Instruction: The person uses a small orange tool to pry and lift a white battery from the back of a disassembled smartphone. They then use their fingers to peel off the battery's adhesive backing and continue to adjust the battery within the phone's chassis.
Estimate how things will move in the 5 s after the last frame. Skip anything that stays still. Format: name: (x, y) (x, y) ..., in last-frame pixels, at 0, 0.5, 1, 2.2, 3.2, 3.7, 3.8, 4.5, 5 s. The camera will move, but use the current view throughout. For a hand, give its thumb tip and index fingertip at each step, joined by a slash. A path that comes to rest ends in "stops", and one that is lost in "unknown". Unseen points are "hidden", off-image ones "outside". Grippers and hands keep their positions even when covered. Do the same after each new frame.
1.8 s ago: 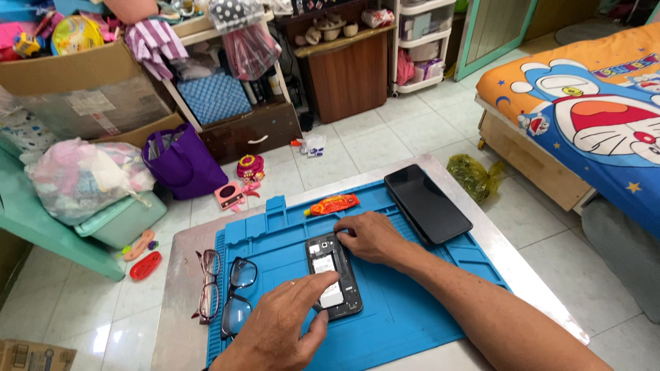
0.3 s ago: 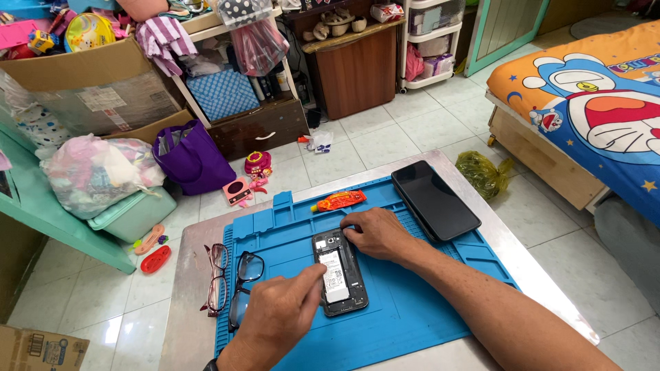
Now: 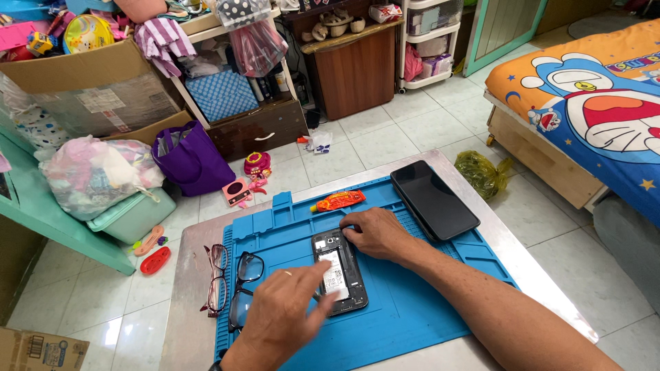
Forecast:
white phone battery: (334, 275) (330, 282) (327, 279) (331, 275) (336, 269) (338, 276) (337, 276) (337, 263) (317, 268)
left hand: (336, 298)/(329, 267) (317, 288)/(313, 267) (312, 290)/(329, 268) (333, 294)/(342, 277) (352, 290)/(364, 261) (348, 293)/(352, 267) (347, 287)/(343, 264) (367, 289)/(390, 268) (343, 291)/(351, 267)
right hand: (344, 231)/(341, 227) (345, 236)/(338, 229) (350, 229)/(343, 225) (347, 228)/(343, 226) (348, 227)/(342, 222) (347, 231)/(343, 227) (347, 231)/(343, 228) (361, 223)/(356, 219) (356, 227)/(354, 223)

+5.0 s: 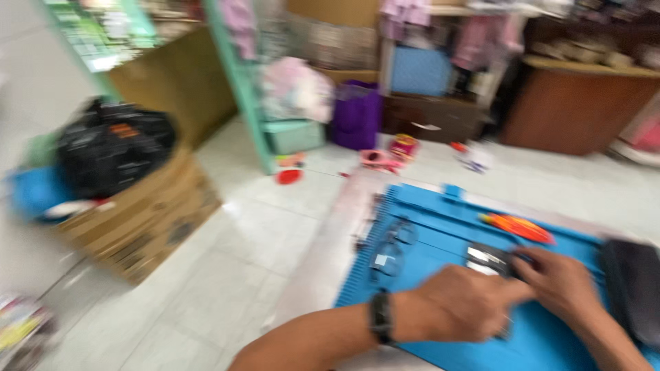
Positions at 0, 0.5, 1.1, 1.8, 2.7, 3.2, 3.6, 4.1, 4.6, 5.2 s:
white phone battery: (483, 274) (496, 294) (498, 294) (491, 297) (500, 285) (525, 265) (495, 294) (474, 300) stops
left hand: (499, 312)/(524, 298) (494, 323)/(521, 317) (493, 324)/(520, 309) (485, 296)/(504, 289) (491, 288)/(523, 281) (522, 278)/(541, 259) (489, 319)/(512, 303) (472, 314)/(478, 293) (478, 322)/(490, 297) (470, 311)/(479, 284)
right hand: (515, 264)/(510, 258) (506, 265)/(500, 258) (500, 269)/(493, 258) (506, 263)/(500, 257) (516, 248)/(509, 243) (544, 229)/(535, 223) (505, 265)/(496, 255) (497, 268)/(491, 261) stops

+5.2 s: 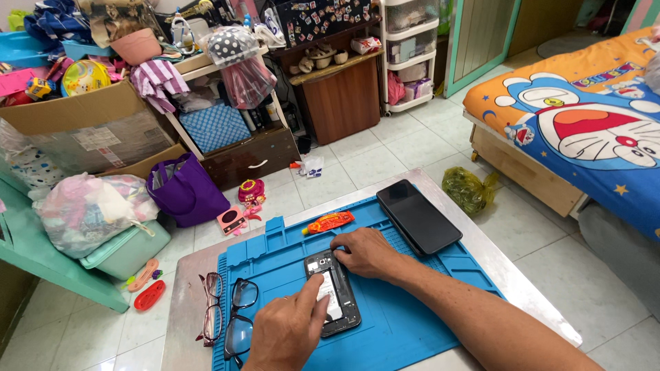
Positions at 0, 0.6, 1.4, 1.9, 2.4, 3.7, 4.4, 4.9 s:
left hand: (329, 304)/(321, 278) (329, 316)/(336, 290) (337, 319)/(330, 284) (342, 322)/(324, 271) (331, 305)/(328, 283) (316, 312)/(327, 286) (312, 321)/(329, 297) (319, 306)/(322, 287)

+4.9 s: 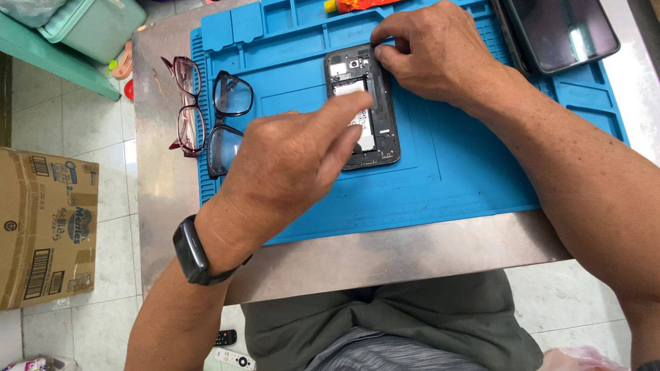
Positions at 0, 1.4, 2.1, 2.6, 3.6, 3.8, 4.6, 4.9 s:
white phone battery: (355, 116) (364, 111) (360, 113) (356, 110) (372, 105) (371, 109) stops
left hand: (351, 131)/(364, 101) (358, 144)/(393, 114) (380, 116)/(381, 83) (392, 121)/(395, 82) (386, 135)/(419, 97) (402, 147)/(432, 102) (413, 146)/(442, 97) (415, 132)/(418, 96)

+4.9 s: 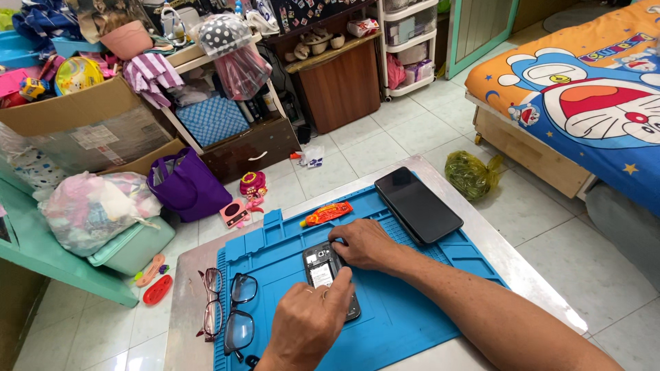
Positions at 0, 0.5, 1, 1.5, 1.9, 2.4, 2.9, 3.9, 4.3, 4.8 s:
left hand: (356, 293)/(349, 271) (347, 293)/(350, 268) (344, 290)/(344, 271) (346, 306)/(361, 277) (348, 297)/(344, 268) (349, 294)/(348, 267) (347, 305)/(357, 278) (339, 287)/(337, 269) (334, 299)/(342, 273) (339, 285)/(332, 283)

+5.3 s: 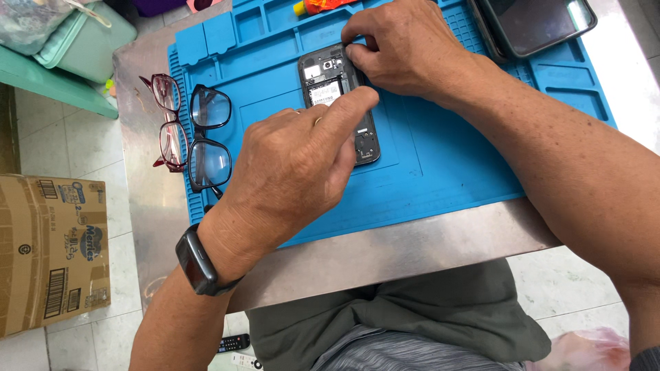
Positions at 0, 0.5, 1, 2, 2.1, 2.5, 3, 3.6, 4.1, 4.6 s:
left hand: (339, 129)/(368, 97) (348, 123)/(368, 96) (350, 123)/(371, 96) (341, 134)/(367, 104) (342, 133)/(368, 103) (342, 134)/(368, 105) (342, 133)/(367, 104) (361, 130)/(379, 92) (381, 137)/(410, 91) (375, 160)/(407, 144)

